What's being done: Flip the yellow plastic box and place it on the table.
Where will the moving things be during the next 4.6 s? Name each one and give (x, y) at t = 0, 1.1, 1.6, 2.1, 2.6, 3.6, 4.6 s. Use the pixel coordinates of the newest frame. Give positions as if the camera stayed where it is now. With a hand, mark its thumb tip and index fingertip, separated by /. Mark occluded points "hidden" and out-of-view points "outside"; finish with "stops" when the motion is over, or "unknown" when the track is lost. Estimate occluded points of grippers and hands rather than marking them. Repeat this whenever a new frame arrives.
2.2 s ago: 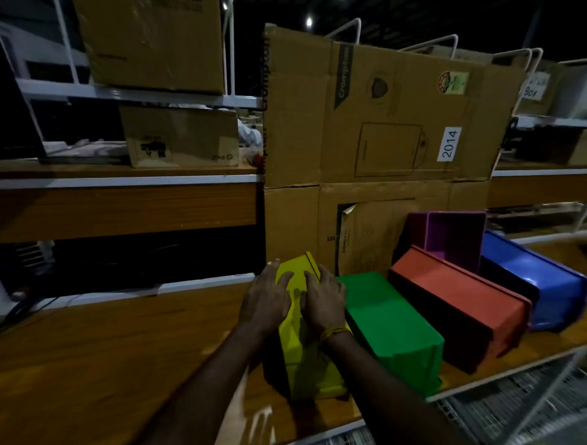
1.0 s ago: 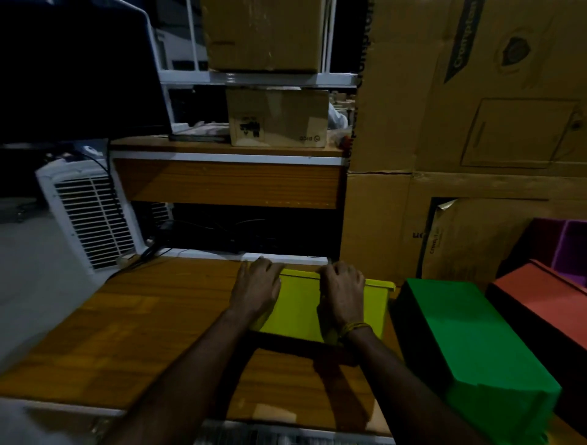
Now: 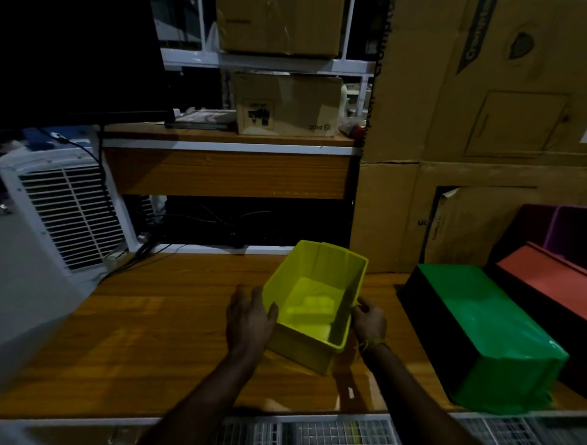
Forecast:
yellow plastic box: (312, 303) (314, 289) (290, 309) (284, 294) (291, 296) (293, 305) (283, 302)
left hand: (274, 304)/(261, 293) (266, 264)/(261, 248) (245, 305)/(232, 294) (290, 332)/(287, 325) (257, 336)/(263, 323) (267, 333)/(271, 320) (236, 249)/(238, 251)
right hand: (351, 309)/(356, 302) (376, 281)/(376, 265) (323, 333)/(318, 321) (300, 330)/(304, 316) (334, 316)/(329, 302) (340, 312)/(340, 302) (324, 253)/(321, 272)

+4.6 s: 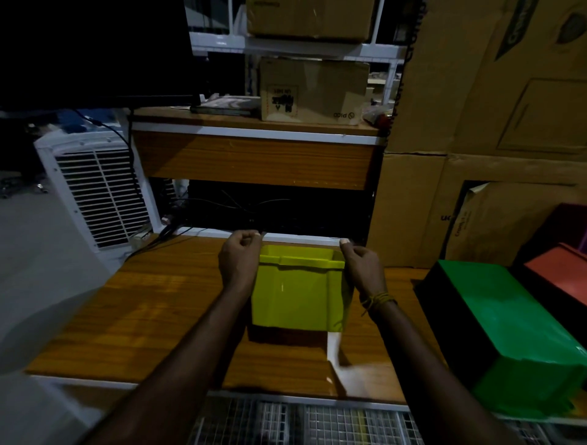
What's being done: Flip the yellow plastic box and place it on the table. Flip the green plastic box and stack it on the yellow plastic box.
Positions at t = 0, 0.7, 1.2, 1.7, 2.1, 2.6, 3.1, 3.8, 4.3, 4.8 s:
yellow plastic box: (298, 289) (269, 295) (196, 288) (170, 283) (170, 280) (140, 278) stops
green plastic box: (503, 335) (503, 335) (503, 335) (503, 335) (503, 335) (503, 335) (498, 331) (462, 328) (424, 271) (430, 287)
left hand: (256, 233)/(257, 235) (218, 288)/(220, 287) (109, 273)/(118, 281) (75, 264)/(87, 273) (125, 269)/(127, 263) (275, 283)/(276, 269) (433, 308)/(422, 290) (466, 321)/(454, 303) (408, 278)/(397, 275) (391, 258)/(387, 260)
right hand: (342, 242)/(339, 261) (279, 296)/(282, 294) (186, 287)/(190, 285) (161, 282)/(162, 279) (174, 281)/(179, 274) (307, 287)/(311, 276) (481, 316)/(485, 307) (504, 318)/(526, 330) (456, 319)/(480, 303) (540, 281)/(499, 269)

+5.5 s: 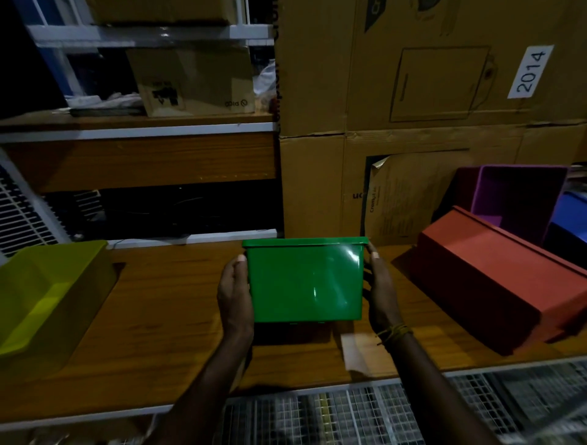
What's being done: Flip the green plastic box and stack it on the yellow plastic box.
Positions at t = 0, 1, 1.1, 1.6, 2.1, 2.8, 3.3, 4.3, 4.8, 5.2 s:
green plastic box: (305, 280) (244, 310) (231, 301) (214, 308) (199, 306) (210, 307) (198, 307) (212, 293) (217, 293) (185, 292)
left hand: (240, 261)/(251, 261) (230, 334)/(197, 320) (251, 342)/(232, 316) (192, 358)/(197, 347) (245, 352)/(249, 331) (193, 333)/(200, 323) (168, 297)/(171, 294) (170, 285)/(168, 283) (194, 299)/(187, 292) (181, 294)/(176, 285)
right hand: (371, 254)/(364, 240) (297, 330)/(291, 310) (283, 333)/(279, 315) (288, 312)/(288, 305) (270, 324)/(271, 308) (289, 311)/(290, 301) (267, 277)/(269, 277) (270, 271)/(262, 288) (249, 281)/(249, 285) (222, 293)/(234, 284)

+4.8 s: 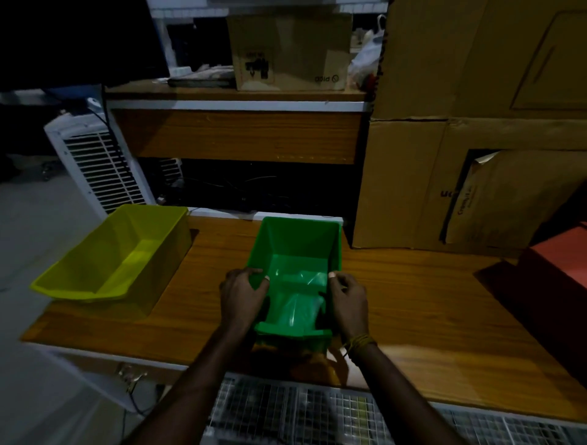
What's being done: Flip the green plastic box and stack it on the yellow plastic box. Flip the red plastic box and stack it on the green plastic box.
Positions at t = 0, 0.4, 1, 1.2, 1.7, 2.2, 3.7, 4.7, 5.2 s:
green plastic box: (296, 280) (267, 273) (147, 202) (108, 194) (60, 215) (57, 230) (168, 218) hidden hidden
red plastic box: (559, 284) (559, 284) (559, 284) (559, 284) (559, 284) (559, 284) (559, 284) outside outside
left hand: (268, 279)/(260, 271) (255, 272)/(250, 262) (135, 188)/(140, 188) (90, 171)/(93, 172) (48, 194)/(51, 195) (48, 217)/(52, 217) (352, 289)/(352, 271) outside (586, 321)/outside
right hand: (326, 272)/(323, 276) (296, 279)/(307, 271) (176, 198)/(196, 194) (132, 182)/(151, 177) (82, 205)/(103, 197) (84, 227)/(103, 218) (379, 296)/(388, 284) outside outside

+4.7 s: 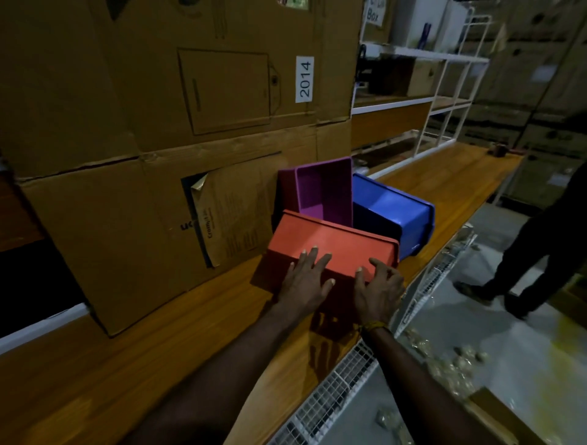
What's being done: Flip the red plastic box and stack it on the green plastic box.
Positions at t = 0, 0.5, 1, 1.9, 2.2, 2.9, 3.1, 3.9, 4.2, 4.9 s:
red plastic box: (330, 260) (323, 265) (311, 304) (295, 346) (276, 364) (182, 386) (159, 424) outside outside outside
left hand: (331, 279)/(327, 252) (312, 292)/(309, 274) (296, 329)/(285, 303) (271, 359)/(272, 349) (267, 382)/(269, 373) (204, 418)/(209, 400) (154, 421)/(144, 396) outside/(22, 397) outside outside
right hand: (360, 269)/(371, 263) (384, 268)/(395, 263) (360, 296)/(376, 290) (350, 374)/(357, 358) (336, 371)/(361, 352) (247, 365)/(259, 349) (235, 365)/(237, 342) (221, 373)/(206, 385) (217, 344)/(208, 333) outside/(161, 426)

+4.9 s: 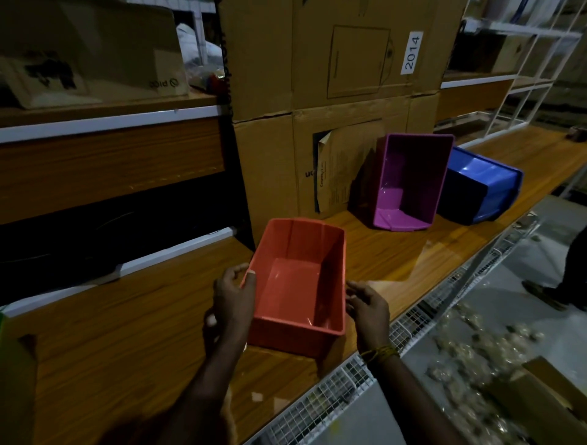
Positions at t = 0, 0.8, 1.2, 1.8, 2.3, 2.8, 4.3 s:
red plastic box: (298, 284) (268, 276) (269, 279) (272, 289) (264, 300) (276, 300) (267, 328)
left hand: (251, 270)/(248, 263) (283, 315)/(284, 305) (297, 298)/(298, 282) (317, 318)/(307, 326) (248, 354)/(240, 336) (191, 288)/(192, 290) (234, 346)/(218, 342)
right hand: (348, 299)/(345, 283) (323, 274)/(321, 268) (318, 284)/(316, 272) (332, 280)/(327, 270) (304, 268)/(300, 267) (296, 222)/(291, 245) (303, 300)/(294, 301)

